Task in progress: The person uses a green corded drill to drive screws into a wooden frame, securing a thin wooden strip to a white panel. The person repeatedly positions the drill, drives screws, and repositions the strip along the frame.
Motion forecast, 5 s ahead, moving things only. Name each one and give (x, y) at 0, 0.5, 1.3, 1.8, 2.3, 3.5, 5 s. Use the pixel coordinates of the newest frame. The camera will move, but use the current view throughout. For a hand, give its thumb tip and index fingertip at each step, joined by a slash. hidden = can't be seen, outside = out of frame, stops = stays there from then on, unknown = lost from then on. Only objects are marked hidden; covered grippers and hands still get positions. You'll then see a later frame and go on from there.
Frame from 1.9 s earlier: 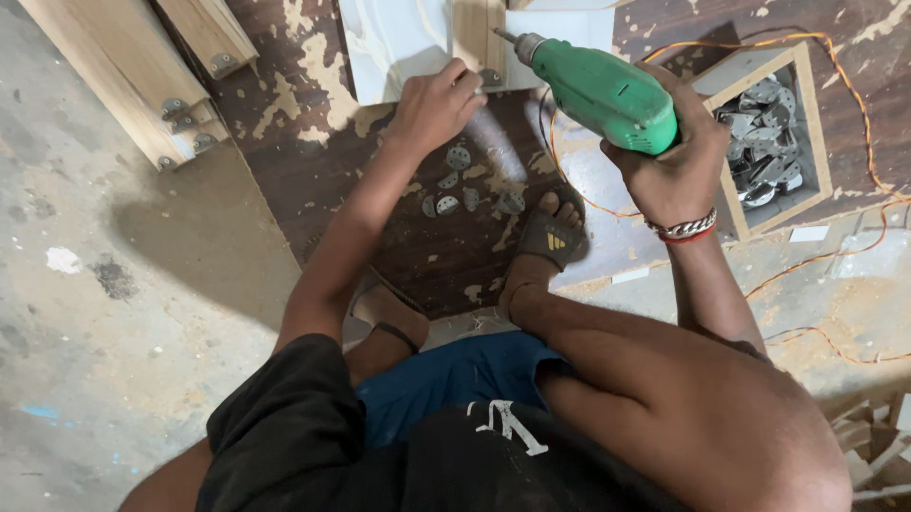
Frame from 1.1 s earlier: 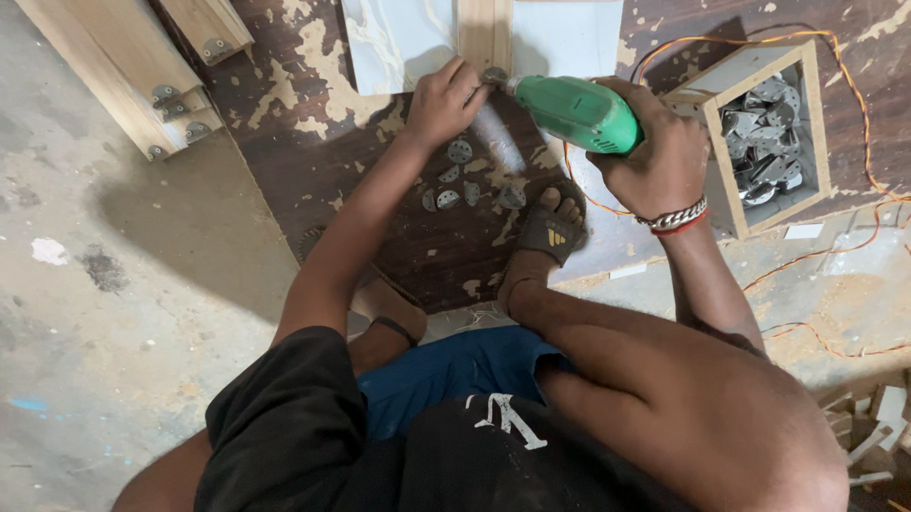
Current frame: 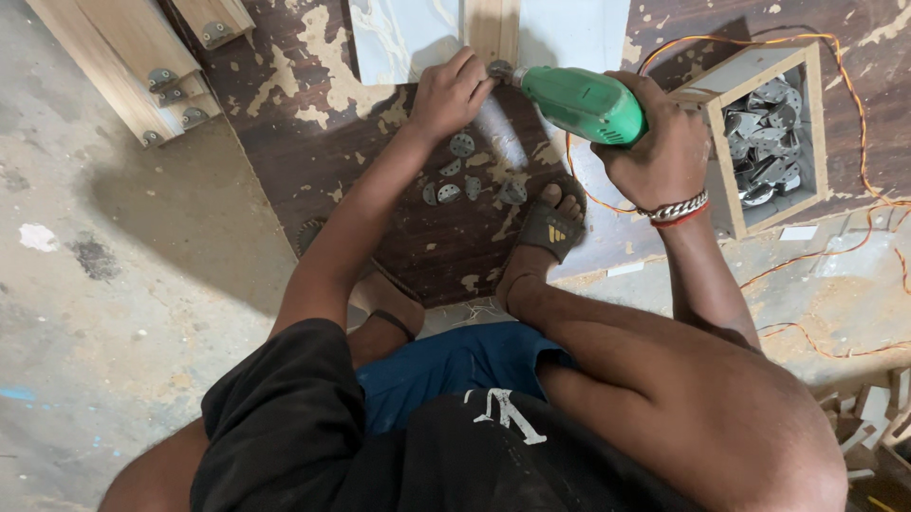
green corded drill: (582, 104) (581, 102) (564, 101) (529, 101) (553, 98) (549, 55) (548, 57)
thin wooden strip: (492, 26) (492, 26) (492, 26) (492, 26) (492, 26) (492, 26) outside
left hand: (491, 83)/(475, 79) (492, 82)/(477, 78) (496, 84)/(480, 83) (489, 87)/(480, 80) (486, 81)/(483, 70) (492, 58)/(479, 64) outside
right hand: (595, 137)/(610, 77) (595, 136)/(608, 75) (590, 137)/(598, 74) (563, 120)/(556, 66) (592, 130)/(576, 58) (554, 90)/(582, 50) (547, 93)/(577, 48)

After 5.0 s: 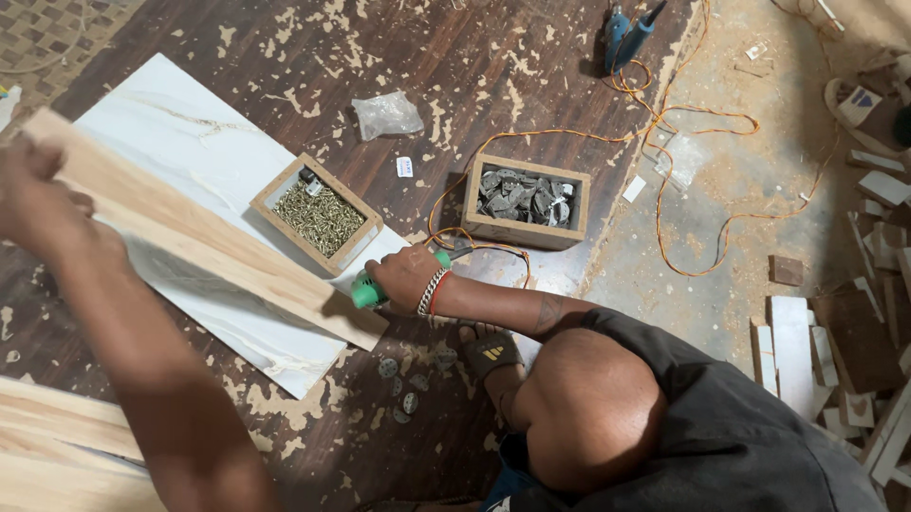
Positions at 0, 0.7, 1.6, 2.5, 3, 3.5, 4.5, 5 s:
green corded drill: (369, 290) (367, 298) (361, 312) (369, 310) (384, 287) (388, 285) (381, 280) (378, 282)
thin wooden strip: (206, 235) (260, 244) (255, 245) (228, 222) (218, 307) stops
round metal bracket: hidden (160, 173) hidden (124, 168) (124, 164) (124, 164) (124, 164) hidden
left hand: (28, 155)/(44, 155) (391, 339)/(355, 333) (375, 319)/(329, 284) (350, 308)/(316, 289) (307, 309)/(308, 304) (347, 305)/(345, 287) (313, 288)/(319, 284) (306, 288)/(310, 287)
right hand: (388, 302)/(377, 273) (382, 295)/(376, 277) (381, 311)/(372, 290) (393, 309)/(371, 280) (397, 306)/(390, 273) (405, 303)/(396, 266) (397, 300)/(383, 258) (404, 303)/(382, 258)

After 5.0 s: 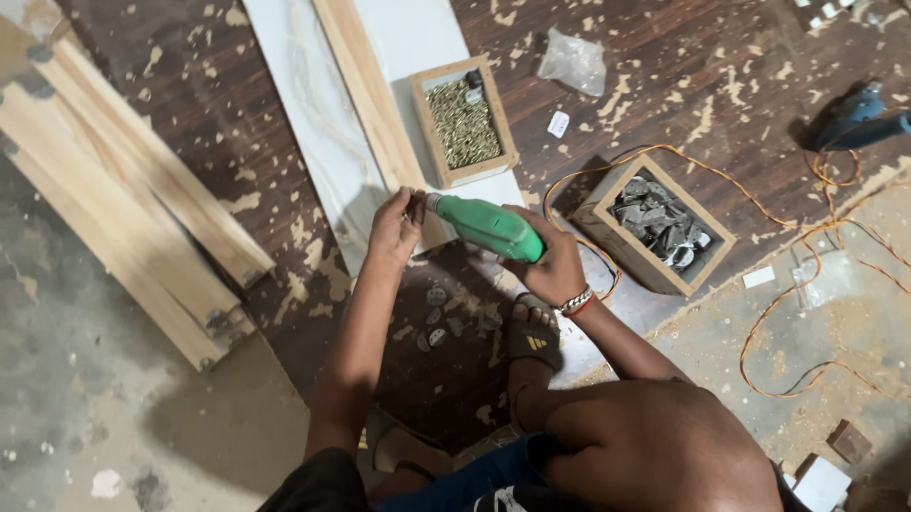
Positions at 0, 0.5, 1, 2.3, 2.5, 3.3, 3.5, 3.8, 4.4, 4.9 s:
green corded drill: (488, 228) (492, 239) (506, 234) (523, 230) (519, 230) (512, 234) (512, 236) (506, 241) (497, 249) (497, 248)
round metal bracket: (434, 316) (434, 316) (434, 316) (431, 238) (433, 244) stops
left hand: (405, 188)/(409, 189) (401, 195)/(408, 208) (440, 290)/(438, 290) (429, 253)/(407, 223) (441, 249)/(416, 219) (434, 250)/(433, 247) stops
right hand: (499, 261)/(506, 208) (513, 263)/(508, 216) (522, 264)/(522, 214) (530, 265)/(535, 213) (529, 264)/(535, 212) (525, 268)/(526, 217) (525, 267)/(526, 216) (530, 263)/(518, 221) (525, 265)/(506, 228) (524, 264)/(506, 227)

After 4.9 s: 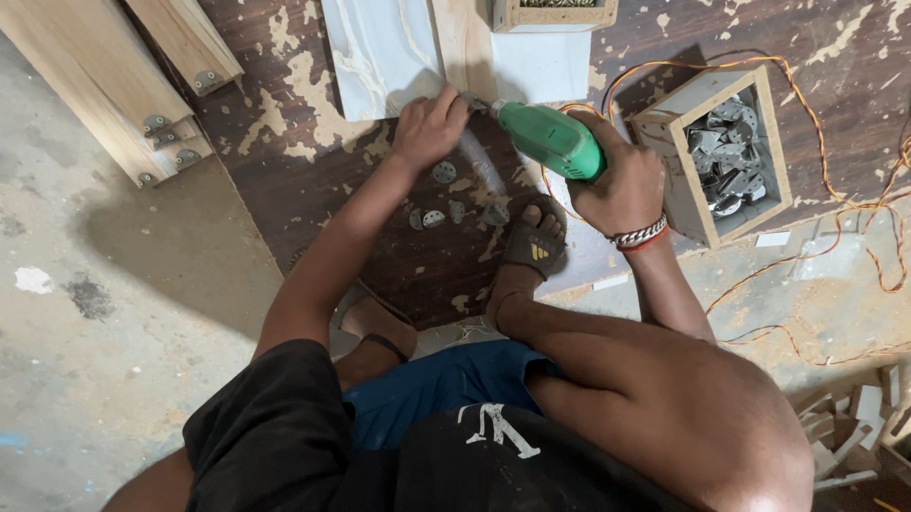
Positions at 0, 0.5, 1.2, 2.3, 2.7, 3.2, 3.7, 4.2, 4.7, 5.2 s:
green corded drill: (549, 138) (534, 128) (511, 130) (554, 114) (549, 116) (556, 114) (537, 133) (537, 132) (494, 111) (505, 118)
left hand: (462, 107)/(458, 102) (463, 106)/(461, 102) (460, 111)/(463, 101) (439, 46)/(451, 45) (440, 37)/(450, 48) (454, 105)/(447, 94) (465, 105)/(449, 106) (457, 101)/(449, 109) (451, 114)/(451, 109) (456, 109)/(453, 104)
right hand: (575, 168)/(572, 114) (570, 157)/(556, 102) (543, 123)/(522, 80) (564, 162)/(588, 96) (559, 155)/(584, 96) (575, 151)/(585, 93) (565, 163)/(558, 107) (567, 167)/(558, 108) (530, 151)/(522, 89) (551, 133)/(522, 63)

